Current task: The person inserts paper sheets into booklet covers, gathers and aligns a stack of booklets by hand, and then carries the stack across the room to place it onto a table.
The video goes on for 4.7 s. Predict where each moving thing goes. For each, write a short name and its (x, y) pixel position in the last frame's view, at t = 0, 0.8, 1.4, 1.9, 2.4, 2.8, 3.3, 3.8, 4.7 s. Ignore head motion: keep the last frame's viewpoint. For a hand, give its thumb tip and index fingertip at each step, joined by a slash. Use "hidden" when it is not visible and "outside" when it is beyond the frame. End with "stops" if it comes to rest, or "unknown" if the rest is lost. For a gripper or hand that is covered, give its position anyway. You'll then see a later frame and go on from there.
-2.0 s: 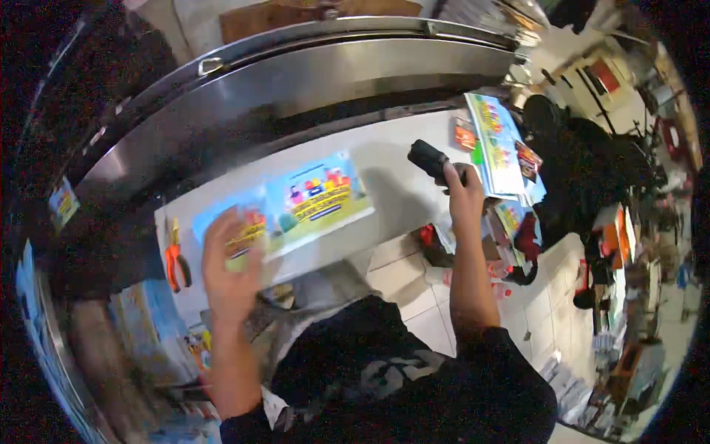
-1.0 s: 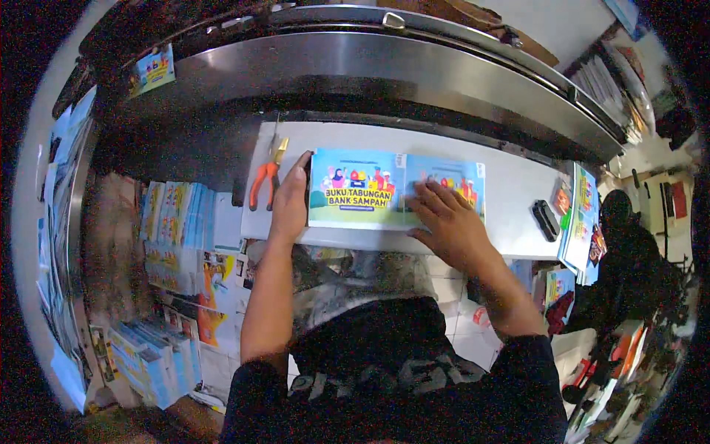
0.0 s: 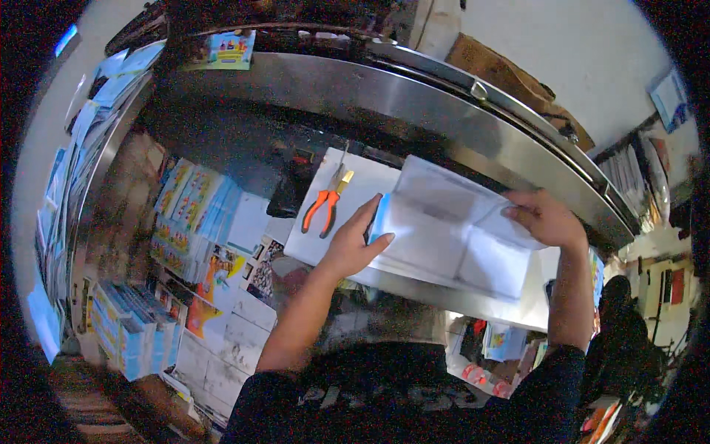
blue illustrated booklet: (466, 205) (467, 209) (471, 207) (483, 101) (476, 103) stops
left hand: (390, 239)/(377, 196) (389, 238)/(383, 196) (391, 235)/(381, 197) (392, 229)/(384, 197) (272, 131)/(272, 131) (290, 120)/(296, 124) (286, 118)/(292, 123) (287, 128)/(290, 134) (352, 217)/(353, 196)
right hand: (510, 215)/(504, 204) (510, 225)/(504, 212) (523, 224)/(518, 208) (498, 131)/(484, 111) (527, 232)/(532, 218) (524, 232)/(529, 220) (528, 239)/(532, 230) (527, 233)/(528, 225) (487, 253)/(495, 229)

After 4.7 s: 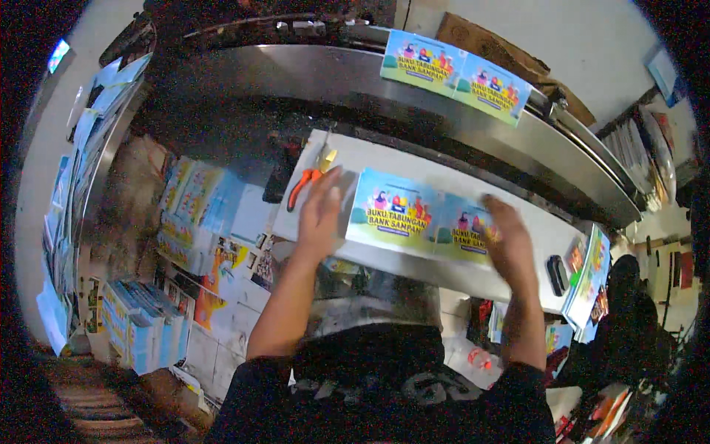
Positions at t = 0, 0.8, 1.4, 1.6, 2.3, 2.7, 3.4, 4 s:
blue illustrated booklet: (430, 218) (412, 207) (452, 30) (276, 45) (276, 45) (276, 45) (276, 45) hidden
blue illustrated booklet: hidden hidden (444, 221) (444, 221) (432, 218) (505, 15) (424, 61) (424, 61)
blue illustrated booklet: hidden hidden hidden hidden hidden (437, 219) (429, 220) (496, 8)
left hand: (335, 193)/(338, 173) (347, 170)/(381, 163) (384, 192)/(379, 165) (383, 193)/(384, 165) (365, 176)/(379, 166) (359, 174)/(380, 166) (374, 166)/(386, 164) (366, 168)/(382, 167)
right hand: (481, 227)/(487, 201) (468, 243)/(466, 223) (523, 85)/(508, 57) (490, 152)/(482, 131) (452, 255)/(447, 220) (558, 67)/(546, 41) (446, 271)/(452, 229) (568, 70)/(560, 41)

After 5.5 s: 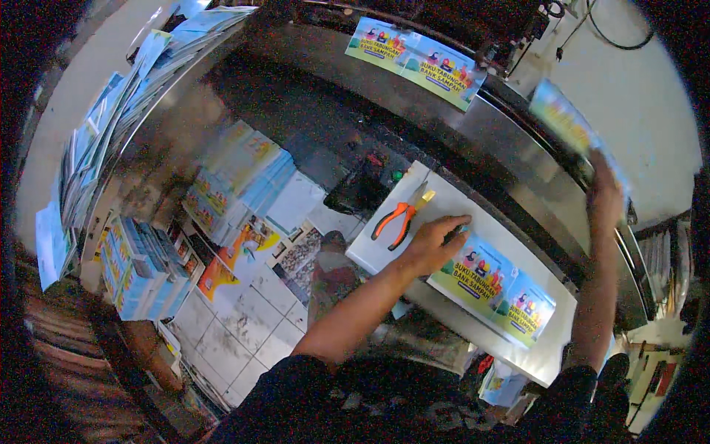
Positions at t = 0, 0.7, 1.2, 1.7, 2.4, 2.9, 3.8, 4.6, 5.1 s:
blue illustrated booklet: (581, 135) (401, 63) (401, 63) (401, 63) (401, 63) hidden hidden hidden hidden
blue illustrated booklet: (499, 291) (493, 286) (585, 166) (412, 62) (412, 62) (412, 62) (412, 62) (412, 62) hidden
blue illustrated booklet: hidden hidden (489, 288) (489, 288) (487, 292) (487, 285) (411, 62) stops
blue illustrated booklet: hidden hidden hidden hidden hidden hidden (484, 287) (535, 257) (557, 157)
left hand: (466, 236)/(466, 220) (459, 231)/(461, 219) (453, 224)/(456, 221) (451, 225)/(455, 220) (453, 219)/(460, 218) (457, 223)/(461, 220) (444, 219)/(451, 219) (457, 223)/(458, 221) (460, 224)/(463, 221)
right hand: (601, 178)/(596, 152) (492, 327)/(508, 289) (632, 208)/(635, 186) (523, 271)/(531, 245) (498, 333)/(506, 300) (478, 334)/(493, 298) (511, 291)/(518, 263) (582, 265)/(582, 253) (564, 195)/(559, 170)

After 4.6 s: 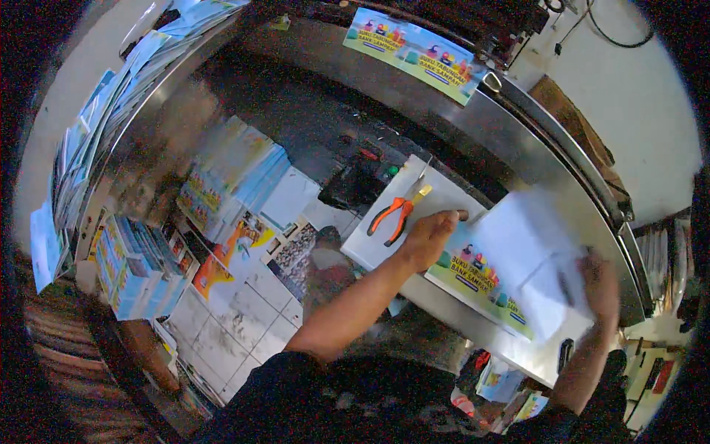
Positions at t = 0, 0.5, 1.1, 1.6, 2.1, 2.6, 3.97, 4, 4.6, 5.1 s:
blue illustrated booklet: (538, 255) (561, 155) (407, 54) (407, 54) (407, 54) (407, 54) hidden hidden hidden hidden
blue illustrated booklet: (484, 282) (484, 282) (494, 283) (494, 279) (609, 119) (561, 158) hidden hidden hidden hidden
blue illustrated booklet: hidden hidden hidden hidden (495, 280) (493, 279) (416, 54) (416, 54) (416, 54) hidden
blue illustrated booklet: hidden hidden hidden hidden hidden hidden (572, 163) (570, 162) (408, 53) (408, 53)
blue illustrated booklet: hidden hidden hidden hidden hidden hidden (499, 283) (499, 283) (498, 276) (625, 115)
left hand: (459, 219)/(459, 217) (462, 221)/(464, 218) (457, 218)/(460, 218) (456, 217)/(460, 217) (448, 215)/(457, 215) (444, 211)/(459, 215) (458, 216)/(463, 217) stops
right hand: (584, 264)/(585, 252) (568, 193)/(563, 168) (488, 331)/(505, 290) (499, 325)/(509, 287) (620, 164)/(625, 145) (490, 323)/(508, 283) (581, 196)/(578, 179) (571, 205)/(568, 190) (500, 318)/(507, 289) (634, 164)/(634, 139)

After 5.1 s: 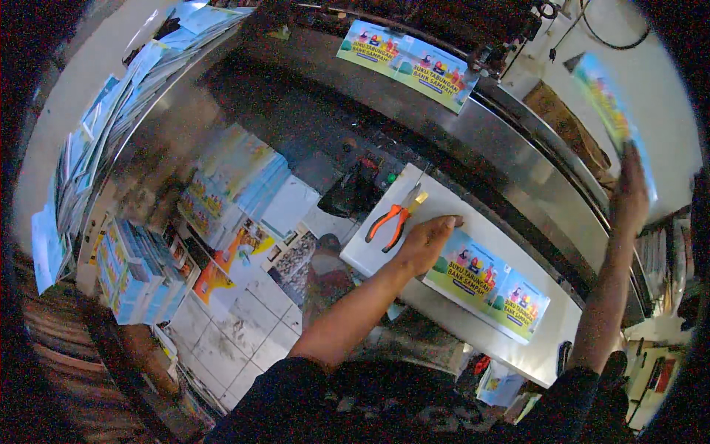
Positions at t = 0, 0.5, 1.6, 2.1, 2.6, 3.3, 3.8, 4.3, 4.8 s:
blue illustrated booklet: (614, 122) (406, 55) (406, 55) (406, 55) (406, 55) hidden hidden hidden hidden
blue illustrated booklet: (493, 286) (490, 282) (558, 164) (404, 65) (404, 65) (404, 65) (404, 65) hidden hidden
blue illustrated booklet: hidden hidden (493, 287) (492, 283) (490, 270) (408, 63) stops
blue illustrated booklet: hidden hidden hidden hidden hidden (485, 285) (488, 277) (595, 130) (403, 65)
right hand: (628, 168)/(627, 143) (491, 314)/(503, 281) (566, 194)/(560, 173) (487, 323)/(500, 290) (512, 306)/(515, 283) (513, 277)/(522, 249) (496, 318)/(502, 289) (605, 171)/(606, 151) (481, 329)/(494, 297)

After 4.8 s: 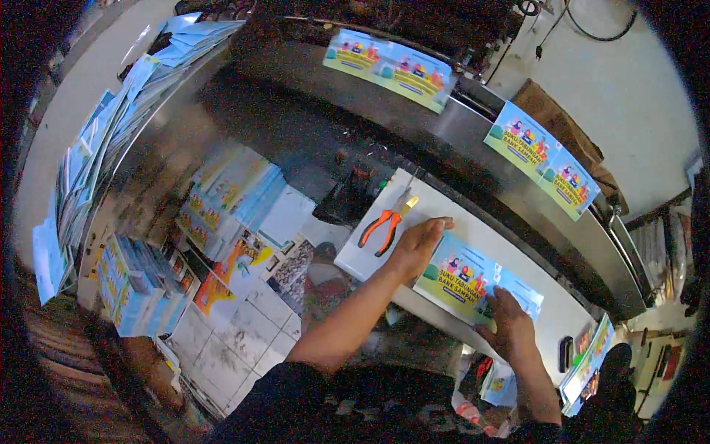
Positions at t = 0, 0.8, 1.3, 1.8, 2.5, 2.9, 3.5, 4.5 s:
blue illustrated booklet: (483, 285) (569, 170) (372, 64) (372, 64) (372, 64) (372, 64) (372, 64) hidden
blue illustrated booklet: hidden (483, 286) (483, 286) (487, 275) (550, 162) stops
blue illustrated booklet: hidden hidden hidden hidden (483, 291) (483, 286) (570, 158) (478, 111)
right hand: (479, 329)/(491, 296) (612, 197)/(613, 173) (510, 282)/(515, 257) (495, 325)/(493, 303) (545, 218)/(542, 198) (480, 330)/(490, 294) (615, 202)/(617, 175) (487, 324)/(499, 290)

